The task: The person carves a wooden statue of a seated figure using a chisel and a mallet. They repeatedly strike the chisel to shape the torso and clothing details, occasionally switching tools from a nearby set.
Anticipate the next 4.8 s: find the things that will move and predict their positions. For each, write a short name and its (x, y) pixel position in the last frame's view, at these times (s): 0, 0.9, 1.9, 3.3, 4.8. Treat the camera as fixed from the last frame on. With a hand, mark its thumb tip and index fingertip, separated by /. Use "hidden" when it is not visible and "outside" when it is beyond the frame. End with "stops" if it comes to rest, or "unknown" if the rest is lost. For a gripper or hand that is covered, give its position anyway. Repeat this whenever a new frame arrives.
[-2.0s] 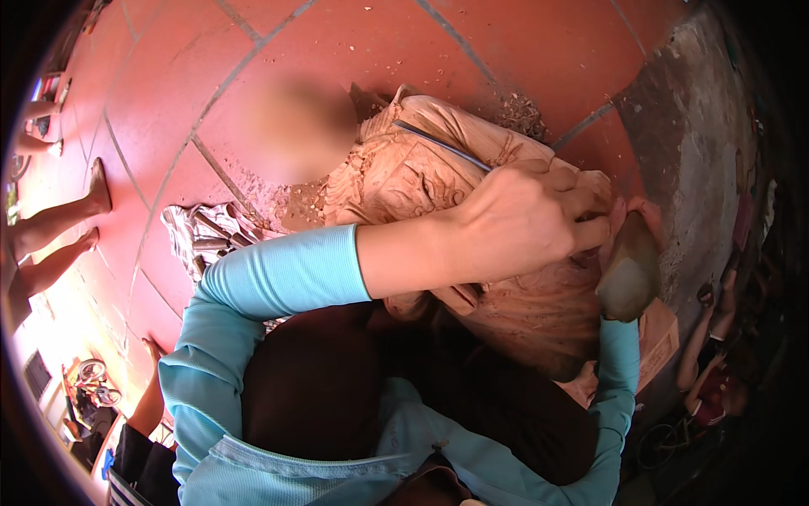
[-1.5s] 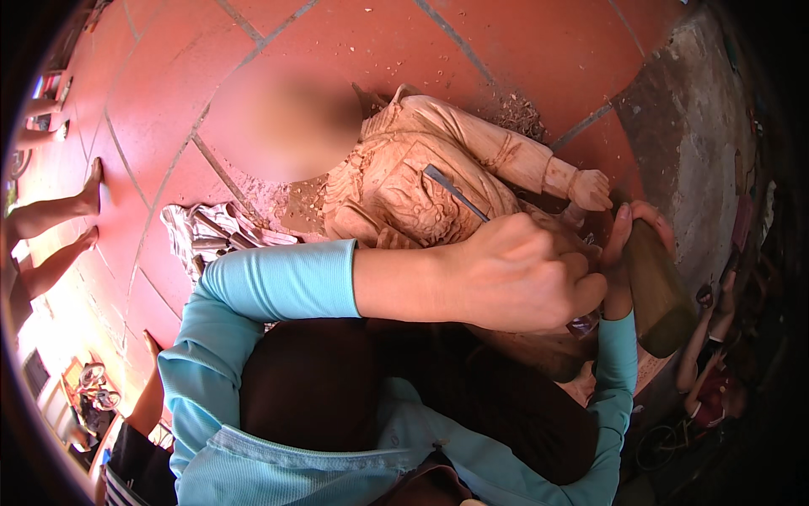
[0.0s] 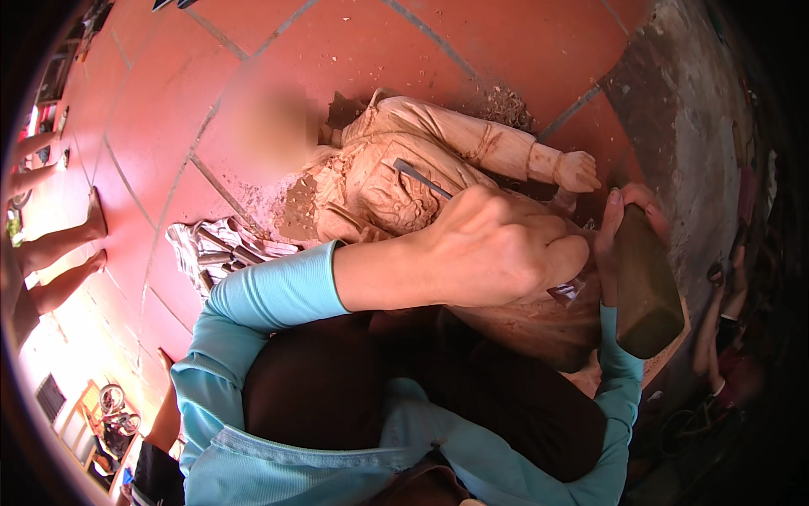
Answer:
green wooden mallet: (642, 272) (650, 270) (618, 270) (611, 295) (636, 285)
wide flat chisel with wooden handle: (465, 206) (460, 196) (451, 196) (438, 233) (468, 218)
left hand: (542, 260)/(546, 251) (549, 241)/(549, 229) (529, 246)/(532, 236) (511, 283)/(508, 280) (539, 287)/(548, 277)
right hand: (617, 194)/(642, 199) (615, 189)/(621, 195) (603, 191)/(629, 200) (602, 199)/(625, 226) (614, 194)/(645, 211)

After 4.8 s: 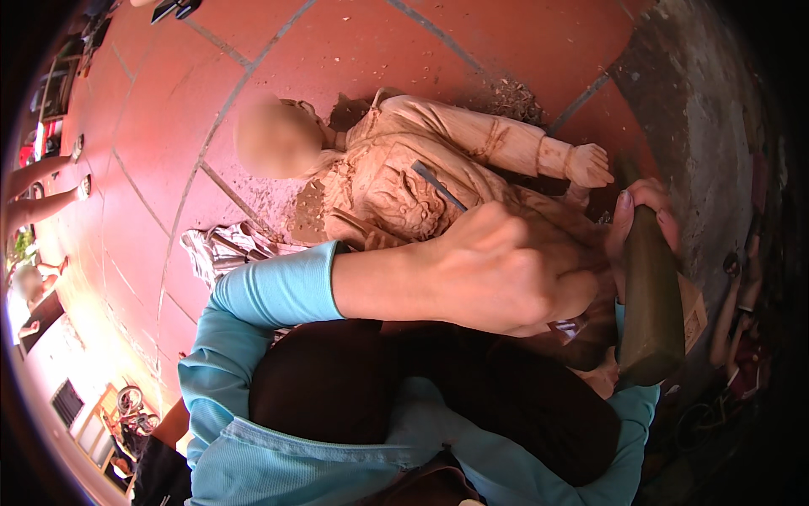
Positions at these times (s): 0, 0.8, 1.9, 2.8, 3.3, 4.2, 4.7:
green wooden mallet: (650, 285) (620, 283) (634, 300) (625, 277) (623, 259) stops
wide flat chisel with wooden handle: (475, 220) (468, 205) (489, 226) (381, 282) (375, 331) (324, 313) (366, 330)
left hand: (550, 289)/(558, 280) (545, 272)/(542, 259) (554, 292)/(575, 282) (455, 295)/(432, 223) (449, 388)/(461, 368) (403, 292)/(413, 266) (451, 370)/(460, 348)
right hand: (626, 188)/(658, 207) (615, 189)/(635, 202) (635, 201)/(660, 233) (611, 185)/(636, 194) (601, 180)/(624, 180) (592, 182)/(622, 187) (590, 182)/(622, 185)

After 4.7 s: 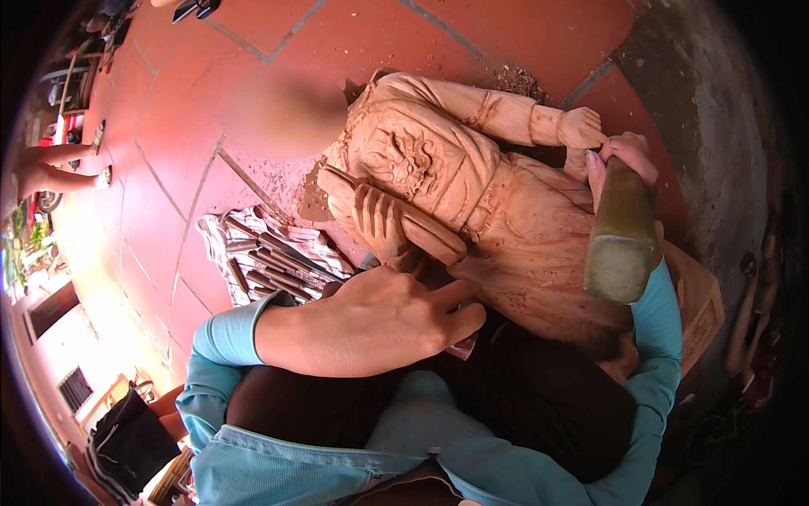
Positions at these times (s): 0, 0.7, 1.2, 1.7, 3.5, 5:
green wooden mallet: (623, 225) (628, 195) (650, 83) hidden hidden hidden
wide flat chisel with wooden handle: (354, 288) (250, 233) (294, 313) hidden hidden hidden
left hand: (441, 338)/(451, 313) (288, 222)/(265, 228) (294, 307)/(275, 302) (287, 290)/(284, 290) (318, 327)/(320, 333) (316, 322)/(313, 322)
right hand: (587, 148)/(616, 142) (599, 139)/(613, 131) (610, 98)/(636, 82) unknown

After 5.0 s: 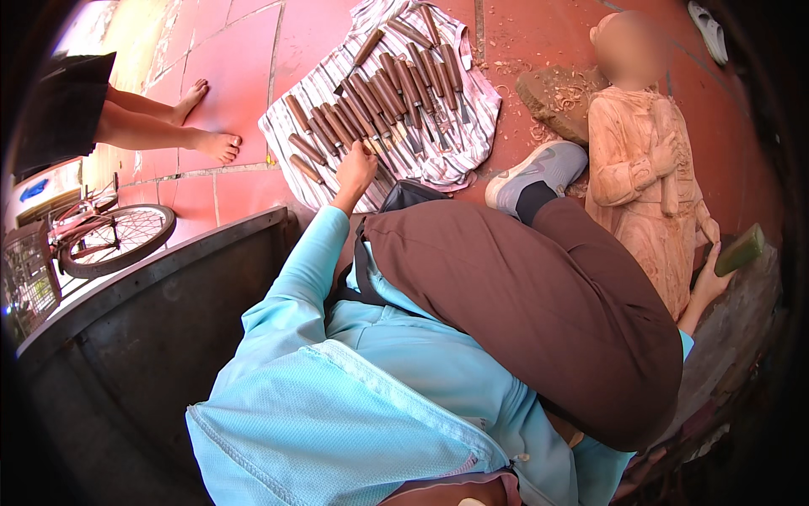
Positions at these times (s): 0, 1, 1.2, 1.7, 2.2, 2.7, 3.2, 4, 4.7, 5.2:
green wooden mallet: hidden hidden hidden hidden (732, 254) (730, 263) (742, 237) (729, 212) stops
narrow chisel with dark wooden handle: hidden hidden hidden (332, 166) (334, 141) outside (701, 114) (707, 130) stops
left hand: (371, 155)/(364, 153) (369, 156)/(359, 154) (335, 154)/(326, 155) (343, 163)/(334, 167) (351, 139)/(349, 142) unknown

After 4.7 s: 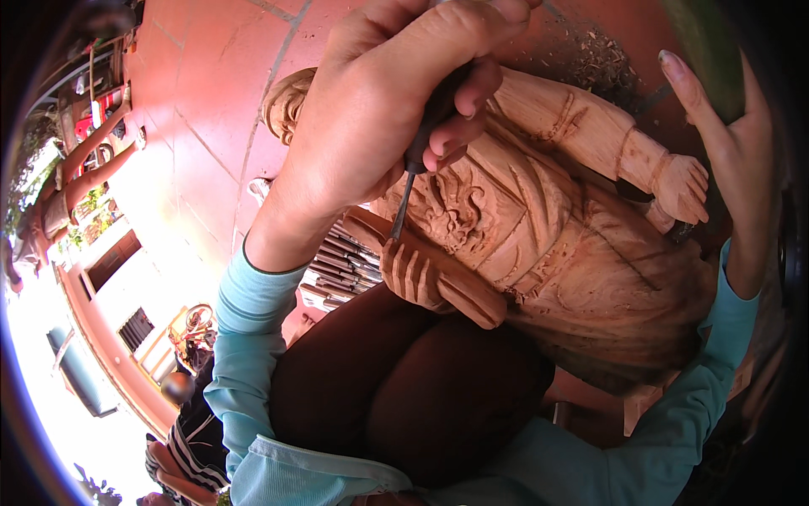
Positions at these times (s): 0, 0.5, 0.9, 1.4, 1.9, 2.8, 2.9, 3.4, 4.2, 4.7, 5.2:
green wooden mallet: (713, 66) (714, 66) (709, 71) (712, 70) (709, 76) (698, 76) (697, 76) (704, 76) (682, 79) (695, 76) (645, 86)
narrow chisel with dark wooden handle: (423, 133) (426, 133) (440, 125) (448, 127) (417, 102) (437, 126) (437, 126) (455, 122) (462, 113) (442, 125) (454, 119)
left hand: outside outside (521, 14)/(535, 16) (528, 19)/(541, 34) outside (527, 8)/(529, 2) (523, 7)/(523, 1) (545, 50)/(538, 33) (539, 42)/(532, 0) (508, 4)/(534, 27) (504, 40)/(540, 65)
right hand: (673, 69)/(683, 48) (682, 70)/(686, 47) (685, 91)/(689, 55) (678, 95)/(683, 41) (677, 99)/(682, 63) (676, 99)/(678, 61) (676, 101)/(680, 66) (677, 99)/(679, 51) (679, 99)/(688, 42) (677, 104)/(681, 71) (675, 99)/(678, 54)

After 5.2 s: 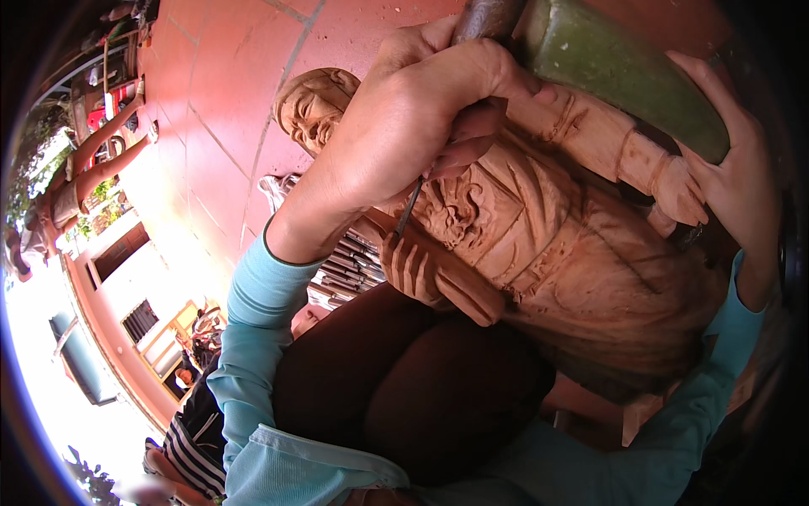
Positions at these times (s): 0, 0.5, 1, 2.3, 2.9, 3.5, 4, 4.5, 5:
green wooden mallet: (645, 89) (684, 70) (704, 68) (693, 65) (666, 61) (701, 56) (716, 48) (691, 42) (687, 36)
narrow chisel with dark wooden handle: (453, 116) (498, 109) (462, 94) (439, 95) (451, 93) (452, 90) (469, 83) (450, 70) (444, 67)
left hand: (498, 41)/(536, 65) (548, 87)/(561, 98) (537, 41)/(529, 1) outside/(500, 1) (517, 26)/(520, 17) (509, 38)/(534, 20) (552, 21)/(544, 26) (507, 26)/(509, 31) (501, 7)/(512, 15)
right hand: (675, 100)/(678, 56) (678, 103)/(686, 38) (679, 103)/(687, 72) (676, 100)/(678, 52) (669, 97)/(673, 38) (670, 96)/(674, 56) (685, 91)/(687, 42) (674, 92)/(676, 54) (672, 91)/(673, 53)

